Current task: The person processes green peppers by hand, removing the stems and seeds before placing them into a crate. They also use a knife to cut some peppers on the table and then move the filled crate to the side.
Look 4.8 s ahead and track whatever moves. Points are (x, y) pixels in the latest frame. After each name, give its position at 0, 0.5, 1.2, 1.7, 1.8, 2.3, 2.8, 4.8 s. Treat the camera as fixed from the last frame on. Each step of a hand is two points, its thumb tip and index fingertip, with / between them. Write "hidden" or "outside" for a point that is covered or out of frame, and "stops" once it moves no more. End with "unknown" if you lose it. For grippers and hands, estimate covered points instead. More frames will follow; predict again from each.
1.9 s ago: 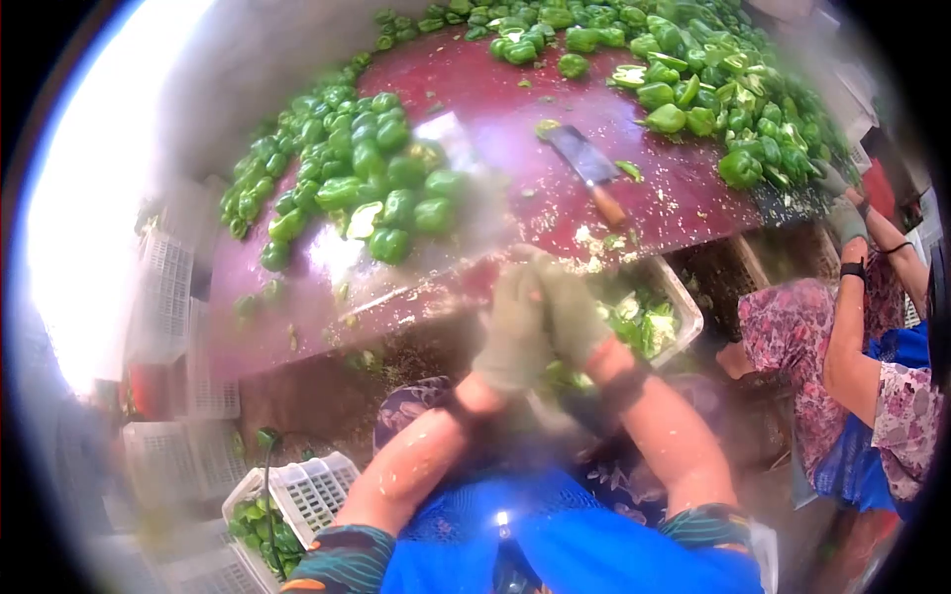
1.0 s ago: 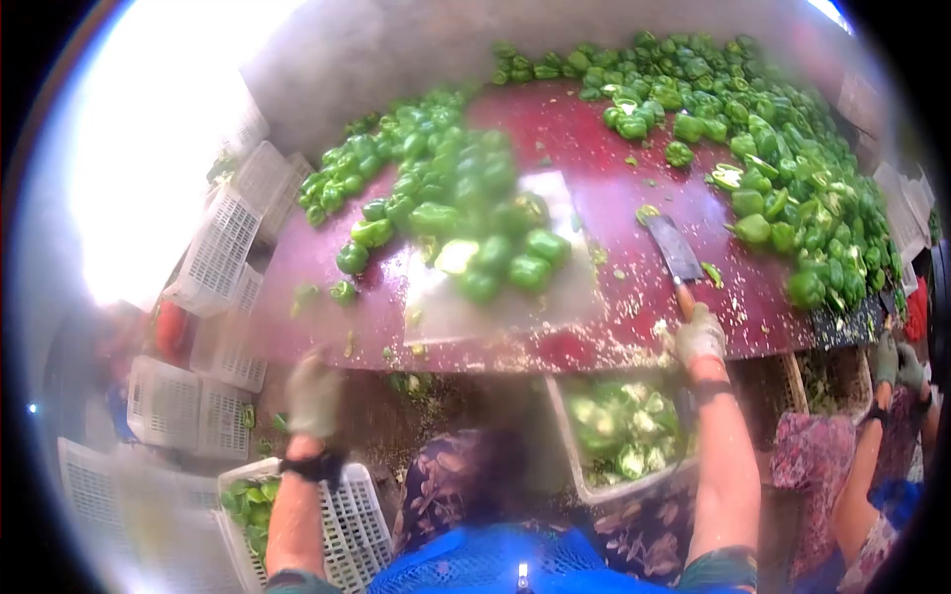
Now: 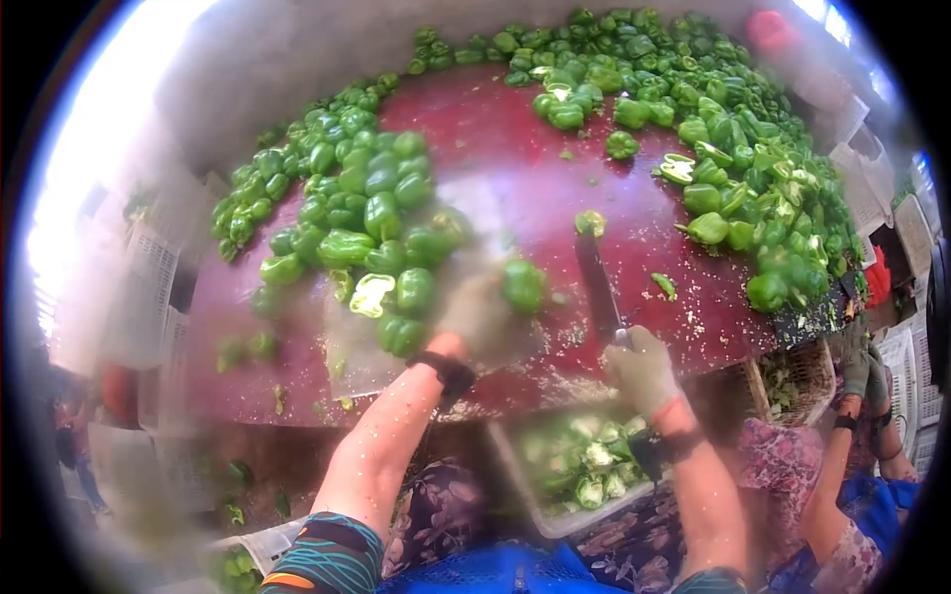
cleaver with wooden handle: (599, 290) (525, 292) (468, 294) (481, 329) (485, 331) (404, 315) (412, 356) (465, 313)
round green pepper: (522, 285) (500, 283) hidden hidden hidden hidden hidden hidden
round green pepper: (471, 315) (479, 316) (470, 318) (449, 336) (436, 341) hidden hidden hidden
dark green pepper: (398, 333) (398, 333) (398, 333) (398, 333) (402, 333) (407, 328) (414, 350) (427, 331)
left hand: (507, 306)/(509, 279) (476, 327)/(470, 303) (462, 332)/(454, 318) (432, 346)/(429, 327) (400, 348)/(395, 330) (390, 341)/(385, 319) (399, 376)/(395, 356) (431, 347)/(416, 326)
right hand: (609, 349)/(613, 344) (524, 354)/(531, 342) (493, 377)/(515, 363) (499, 379)/(521, 372) (505, 379)/(526, 373) (433, 393)/(451, 367) (443, 411)/(462, 396) (490, 375)/(494, 365)

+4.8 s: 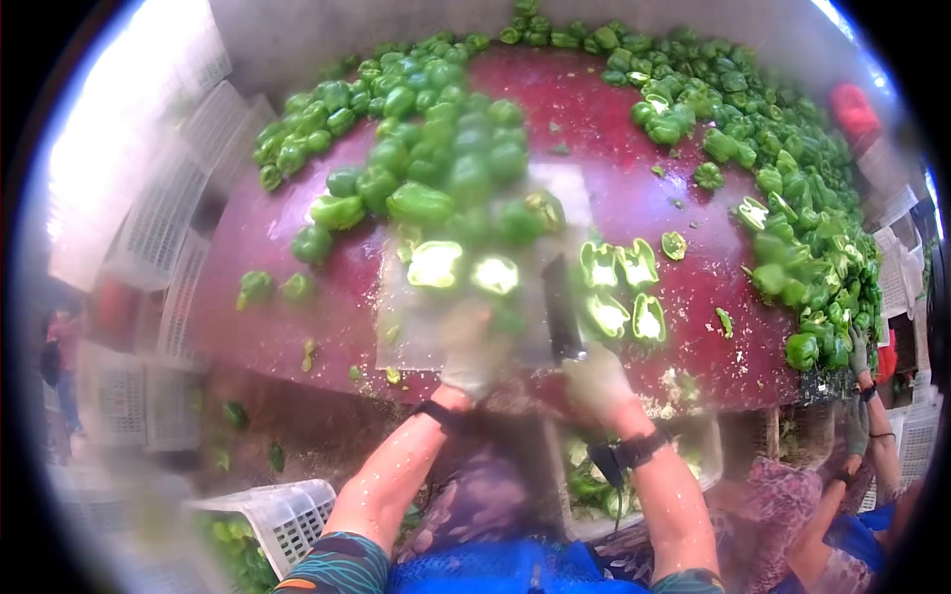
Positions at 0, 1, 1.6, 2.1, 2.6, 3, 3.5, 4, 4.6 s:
cleaver with wooden handle: (562, 309) (585, 260) (545, 270) (572, 276) (529, 335) (535, 314) (486, 295) (465, 308) (508, 312)
glossy green pepper: (517, 223) (543, 241) (540, 250) hidden hidden hidden hidden hidden hidden
pepper half with white core: (434, 264) (434, 264) (434, 264) (443, 258) (500, 264) (551, 238) stops
small green pepper: (470, 226) (470, 226) (470, 226) (470, 226) (470, 226) (458, 256) (444, 291) (442, 306) (478, 306)
left hand: (514, 336)/(503, 310) (535, 250)/(541, 229) (531, 261)/(523, 244) (446, 266)/(439, 242) (482, 286)/(475, 267) (484, 236)/(474, 210) (430, 311)/(425, 282) (431, 322)/(433, 299) (423, 254)/(414, 238)
right hand: (567, 377)/(570, 367) (581, 329)/(589, 328) (538, 319)/(541, 323) (558, 351)/(576, 346) (532, 405)/(547, 396) (539, 391)/(556, 384) (492, 371)/(514, 362) (481, 363)/(492, 356) (508, 368)/(529, 364)

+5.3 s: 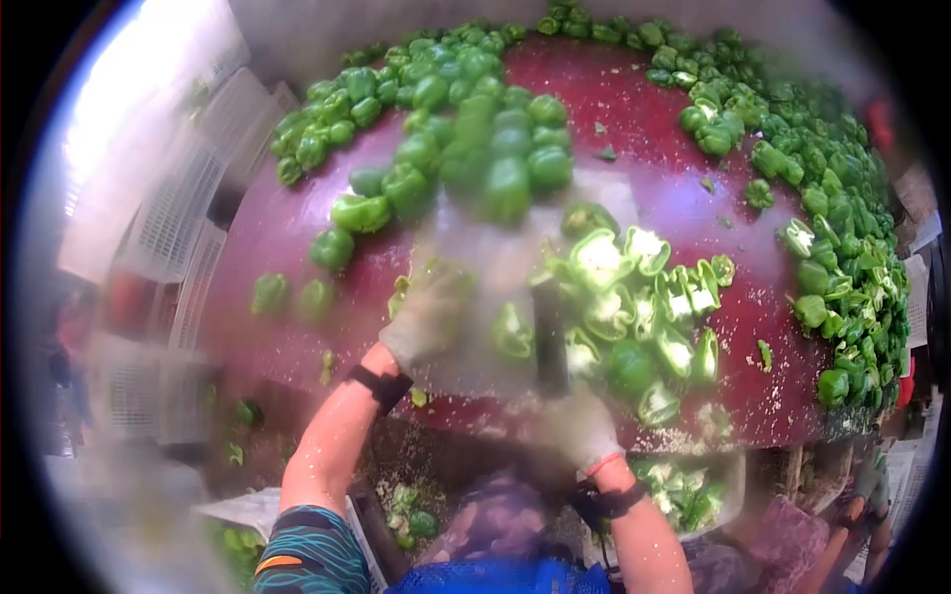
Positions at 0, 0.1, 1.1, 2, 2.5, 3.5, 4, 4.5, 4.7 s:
cleaver with wooden handle: (551, 339) (551, 339) (462, 316) (482, 356) (546, 344) (529, 323) (517, 309) (467, 313) (519, 302)
large long green pepper: (446, 284) (443, 309) (447, 324) (463, 343) (470, 335) (565, 322) stops
blocky green pepper: (507, 187) (507, 187) (507, 187) (507, 187) (507, 187) (481, 277) (465, 313) (467, 311) (498, 304)
left hand: (447, 333)/(467, 312) (436, 361)/(463, 332) (451, 370)/(440, 314) (461, 378)/(451, 329) (483, 353)/(468, 328) (484, 249)/(472, 226) (438, 314)/(433, 281) (444, 309)/(431, 287) (482, 285)/(470, 272)
right hand: (546, 410)/(566, 399) (548, 410)/(567, 399) (481, 421)/(502, 404) (491, 393)/(499, 390) (559, 398)/(576, 388) (558, 407)/(574, 392) (521, 413)/(549, 404) (490, 365)/(505, 360) (526, 369)/(545, 364)

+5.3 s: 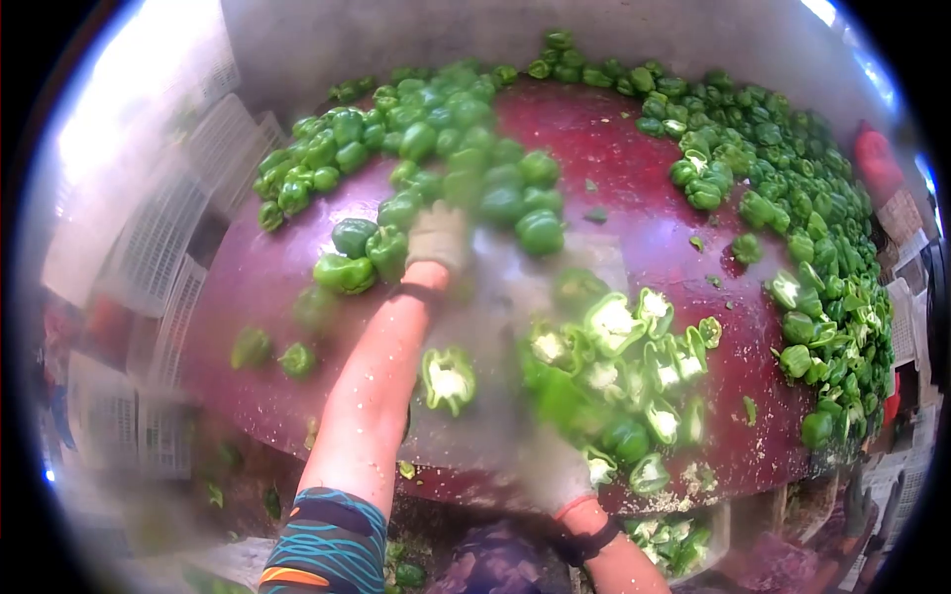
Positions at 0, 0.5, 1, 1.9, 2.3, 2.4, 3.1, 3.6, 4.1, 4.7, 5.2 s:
cleaver with wooden handle: (523, 379) (514, 387) (486, 474) (466, 407) (512, 397) (520, 399) (521, 410) (469, 410) (481, 416) (479, 398) (478, 401)
dark green pepper: (458, 196) (466, 309) (481, 384) hidden hidden hidden hidden hidden hidden hidden hidden
dark green pepper: hidden hidden (396, 328) (442, 392) (489, 384) (498, 385) (493, 384) hidden hidden hidden hidden
medium green pepper: (389, 249) (389, 249) (389, 249) (389, 249) (389, 249) (389, 249) (424, 339) (428, 385) (455, 372) hidden hidden
long light green pepper: (345, 273) (345, 273) (345, 273) (345, 273) (345, 273) (345, 273) (345, 273) (345, 273) (345, 273) (351, 274) (355, 296)
left hand: (458, 251)/(456, 217) (471, 317)/(457, 276) (390, 326)/(379, 302) (436, 417)/(423, 376) (475, 393)/(466, 357) (465, 360)/(451, 323) (420, 371)/(413, 313) (425, 416)/(405, 369) (444, 405)/(423, 365) (345, 285)/(350, 264) (336, 300)/(342, 288)
right hand: (528, 453)/(537, 447) (521, 460)/(538, 450) (495, 510)/(510, 499) (473, 472)/(491, 459) (523, 464)/(541, 457) (524, 465)/(540, 457) (523, 464)/(540, 457) (484, 505)/(507, 490) (491, 458)/(508, 449) stops

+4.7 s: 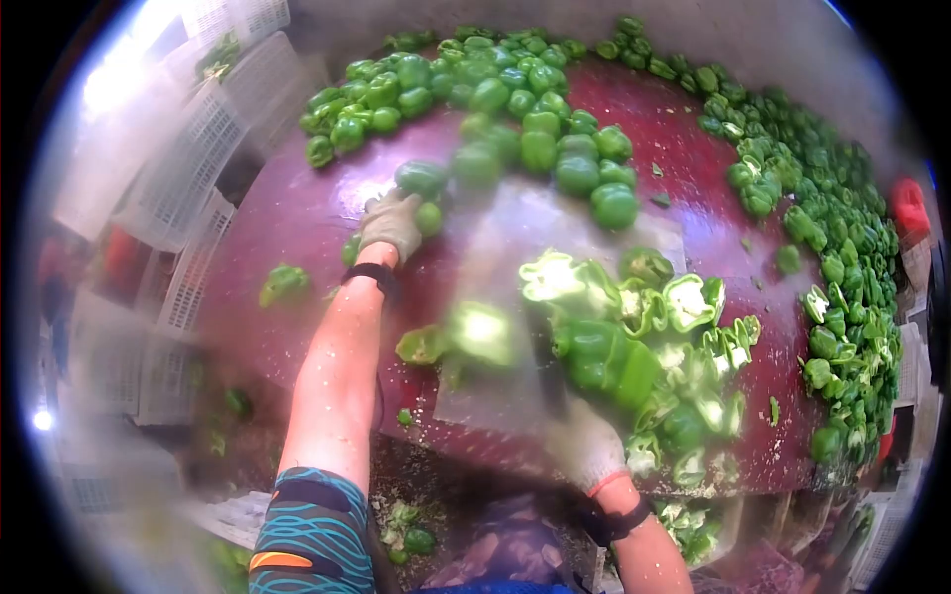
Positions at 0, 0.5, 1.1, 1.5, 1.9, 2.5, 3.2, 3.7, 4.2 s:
cleaver with wooden handle: (547, 361) (547, 364) (566, 390) (584, 370) (597, 385) (626, 432) (538, 398) (555, 389) (524, 385)
long light green pepper: (416, 217) (422, 240) (506, 361) (512, 351) (520, 363) (511, 401) (517, 392) (513, 387) (501, 378)
left hand: (411, 226)/(418, 205) (403, 240)/(409, 229) (494, 373)/(491, 359) (490, 380)/(485, 358) (538, 382)/(511, 354) (500, 401)/(495, 365) (500, 386)/(488, 362) (485, 398)/(483, 364) (477, 392)/(469, 362)
right hand: (556, 424)/(572, 421) (559, 425)/(572, 421) (568, 456)/(588, 449) (571, 469)/(598, 459) (583, 471)/(602, 465) (618, 503)/(629, 490) (537, 454)/(549, 443) (560, 453)/(575, 440) (520, 445)/(526, 436)

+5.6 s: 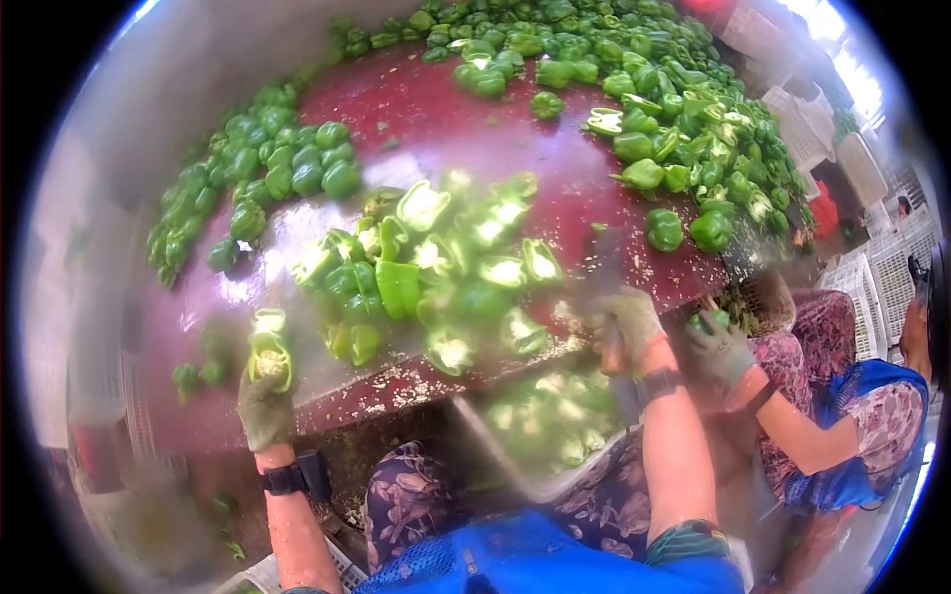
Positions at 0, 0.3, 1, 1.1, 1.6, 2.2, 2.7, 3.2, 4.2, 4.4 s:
cleaver with wooden handle: (606, 275) (587, 288) (594, 294) stops
yellowish green pepper piece: (269, 361) (363, 332) (545, 387) (554, 389) (543, 398) (526, 423) (512, 404) (530, 403) (501, 391) (494, 387)
left hand: (271, 376)/(262, 345) (362, 363)/(348, 324) (551, 429)/(547, 375) (552, 432)/(555, 377) (508, 402)/(531, 375) (502, 421)/(522, 398) (497, 404)/(513, 377) (519, 426)/(542, 386) (507, 424)/(521, 377) (484, 403)/(496, 367)
right hand: (601, 303)/(600, 298) (603, 307)/(612, 295) (577, 413)/(590, 385) (574, 402)/(579, 369) (569, 420)/(551, 394) (543, 444)/(534, 425) (573, 426)/(563, 407) (576, 417)/(566, 407) (582, 424)/(578, 390) (593, 399)/(597, 371)

